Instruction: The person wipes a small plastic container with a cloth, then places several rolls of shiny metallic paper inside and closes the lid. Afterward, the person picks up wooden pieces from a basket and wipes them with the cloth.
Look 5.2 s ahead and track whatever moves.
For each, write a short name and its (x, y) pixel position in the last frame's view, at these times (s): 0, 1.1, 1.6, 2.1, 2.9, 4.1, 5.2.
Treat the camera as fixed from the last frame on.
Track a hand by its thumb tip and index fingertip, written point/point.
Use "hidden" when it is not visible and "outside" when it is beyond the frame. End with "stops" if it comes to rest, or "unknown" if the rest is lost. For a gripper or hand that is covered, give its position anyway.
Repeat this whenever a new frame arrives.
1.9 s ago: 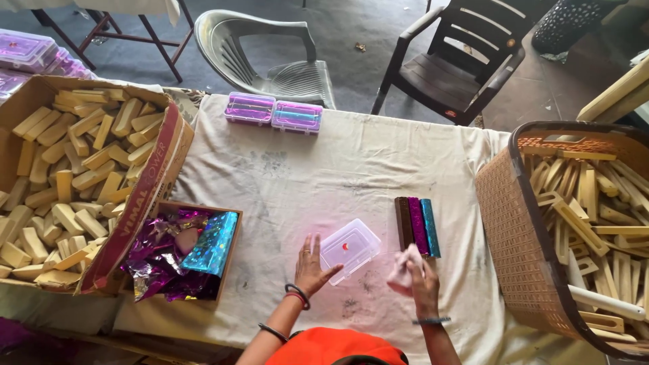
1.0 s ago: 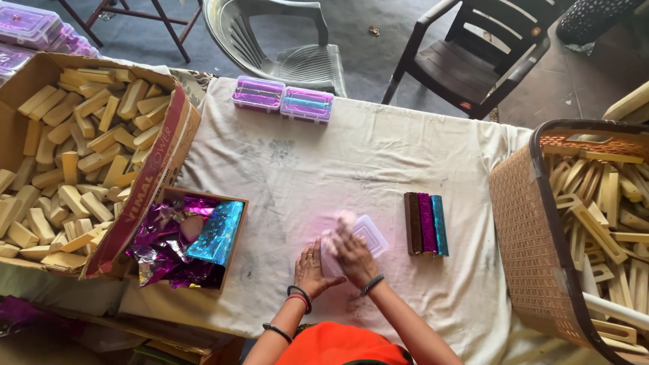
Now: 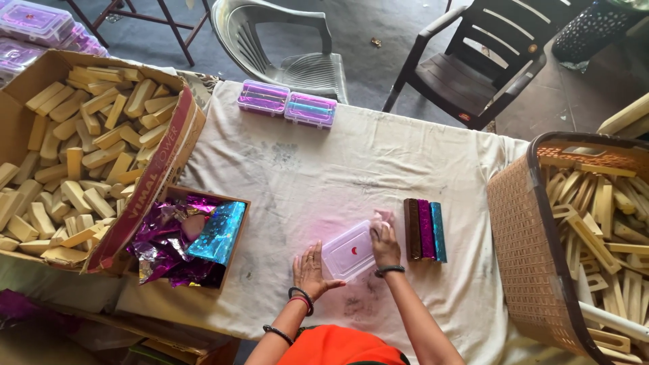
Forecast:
clear plastic container with hinged lid: (351, 252) (352, 264) (358, 264) (352, 259) (357, 256) (345, 263) (344, 266)
pink cloth: (382, 221) (365, 229) (386, 238) (389, 254) (370, 230) (358, 232) (331, 226)
left hand: (347, 287)/(318, 241) (345, 273)/(335, 252) (342, 274)/(333, 252) (335, 257)/(324, 241) (353, 265)/(343, 229) (341, 284)/(317, 236) (340, 286)/(315, 237)
right hand: (370, 225)/(370, 223) (358, 250)/(357, 240) (374, 243)/(372, 239) (388, 259)/(388, 254) (350, 264)/(348, 254) (344, 258)/(340, 246) (334, 246)/(329, 242)

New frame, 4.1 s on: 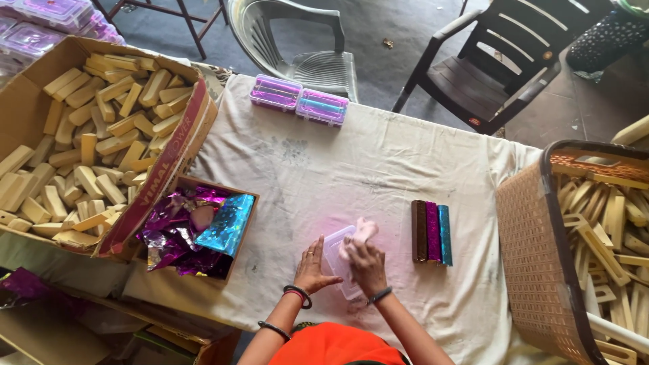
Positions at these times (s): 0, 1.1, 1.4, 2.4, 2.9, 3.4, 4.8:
clear plastic container with hinged lid: (348, 262) (347, 265) (350, 263) (353, 259) (351, 261) (348, 248) (343, 245)
pink cloth: (362, 232) (336, 225) (366, 229) (337, 236) (396, 279) (387, 229) (376, 235)
left hand: (343, 283)/(321, 234) (342, 284)/(320, 235) (342, 284)/(322, 234) (339, 282)/(323, 235) (340, 266)/(322, 235) (334, 264)/(314, 233) (335, 270)/(321, 231)
right hand: (347, 257)/(343, 245) (338, 245)/(333, 240) (358, 249)/(354, 240) (335, 266)/(330, 255) (395, 289)/(392, 281) (392, 238)/(389, 223) (361, 236)/(360, 227)

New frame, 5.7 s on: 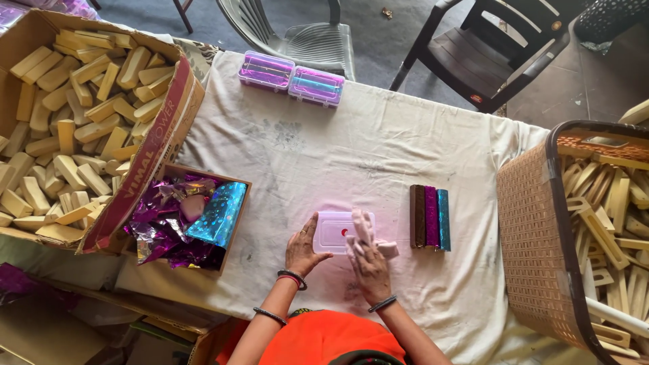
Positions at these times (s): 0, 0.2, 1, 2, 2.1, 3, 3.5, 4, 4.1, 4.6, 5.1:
pink cloth: (369, 237) (342, 237) (334, 208) (377, 246) (378, 253) (368, 231) (393, 241) (373, 247) (371, 244) (380, 241) (382, 254)
left hand: (332, 259)/(315, 211) (328, 255)/(314, 211) (332, 257)/(313, 211) (334, 258)/(319, 214) (333, 258)/(319, 214) (328, 259)/(319, 215) (337, 265)/(331, 219) (333, 260)/(329, 219) (334, 259)/(329, 218) (332, 260)/(330, 219) (337, 241)/(308, 214)
right hand: (353, 255)/(351, 239) (335, 255)/(327, 247) (320, 228)/(319, 216) (371, 247)/(377, 246) (372, 253)/(376, 255) (359, 250)/(346, 241) (382, 254)/(380, 241) (371, 252)/(362, 239) (373, 251)/(367, 237) (369, 248)/(367, 235) (376, 224)/(381, 220)

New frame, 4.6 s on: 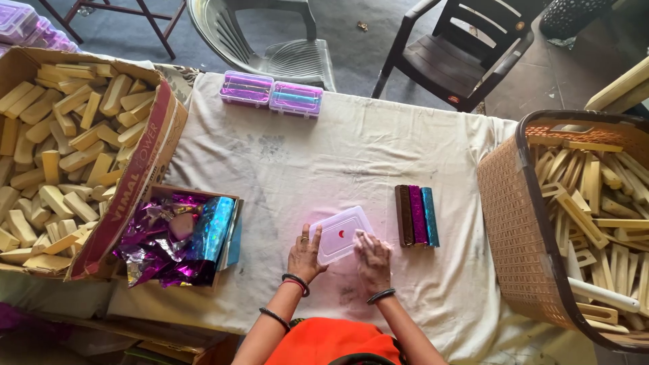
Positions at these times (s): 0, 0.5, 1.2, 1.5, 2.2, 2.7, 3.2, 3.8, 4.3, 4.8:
clear plastic container with hinged lid: (342, 234) (341, 237) (351, 246) (353, 248) (345, 249) (344, 241) (333, 230) (340, 228) (341, 237) (343, 237)
pink cloth: (369, 241) (373, 255) (384, 264) (325, 245) (370, 259) (382, 253) (341, 281) (353, 272) (461, 265) (463, 278)
left hand: (324, 265)/(319, 224) (328, 246)/(297, 222) (335, 259)/(325, 233) (330, 258)/(327, 251) (333, 264)/(320, 249) (329, 247)/(320, 240) (325, 236)/(312, 240) (326, 231)/(314, 228) (325, 224)/(307, 209) (304, 239)/(301, 230)
right hand: (358, 250)/(355, 237) (364, 225)/(369, 222) (394, 242)/(389, 241) (319, 248)/(316, 244) (381, 230)/(373, 227) (390, 239)/(385, 245) (340, 266)/(346, 251) (348, 276)/(344, 265) (440, 269)/(457, 253) (363, 265)/(359, 221)

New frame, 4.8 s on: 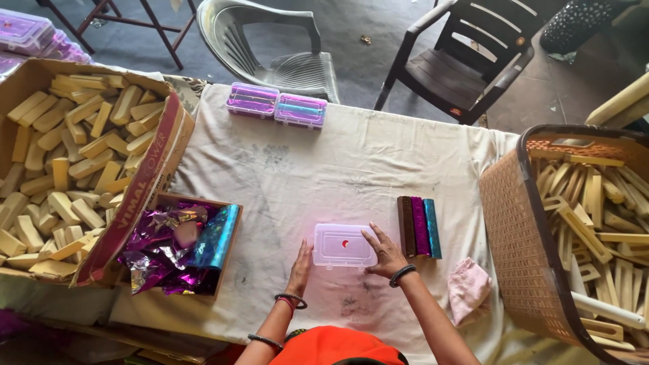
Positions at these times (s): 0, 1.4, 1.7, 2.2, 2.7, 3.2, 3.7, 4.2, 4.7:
left hand: (306, 247)/(304, 237) (321, 260)/(316, 238) stops
right hand: (365, 273)/(361, 229) (372, 253)/(379, 252) (382, 279)/(386, 276) (414, 287)/(415, 286) (412, 289)/(414, 289) (409, 285)/(413, 287) (411, 282)/(415, 284) (406, 230)/(416, 227) (398, 231)/(411, 225)

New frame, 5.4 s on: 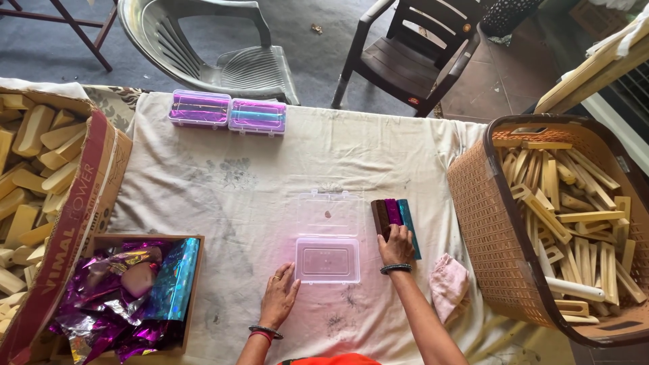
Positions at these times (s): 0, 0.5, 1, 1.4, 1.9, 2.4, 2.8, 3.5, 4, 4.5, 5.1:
brown metallic paper roll: (381, 224) (381, 224) (381, 224) (376, 228) (375, 235) (381, 275) (377, 270) (336, 273) (320, 252) (326, 250) (331, 246)
left hand: (298, 281)/(293, 264) (299, 281)/(292, 265) (299, 281)/(293, 265) (298, 281)/(293, 265) (297, 281)/(291, 265) (298, 280)/(292, 264) (298, 280)/(293, 264) (301, 280)/(295, 264) (299, 283)/(292, 263) (305, 275)/(292, 251) (308, 257)/(309, 235)
right hand: (379, 236)/(391, 226) (396, 231)/(403, 228) (382, 231)/(393, 226) (374, 241)/(384, 232) (375, 245)/(388, 235) (380, 283)/(384, 274) (379, 283)/(389, 266) (342, 282)/(332, 266) (334, 251)/(330, 250) (344, 265)/(345, 241) (355, 252)/(357, 245)

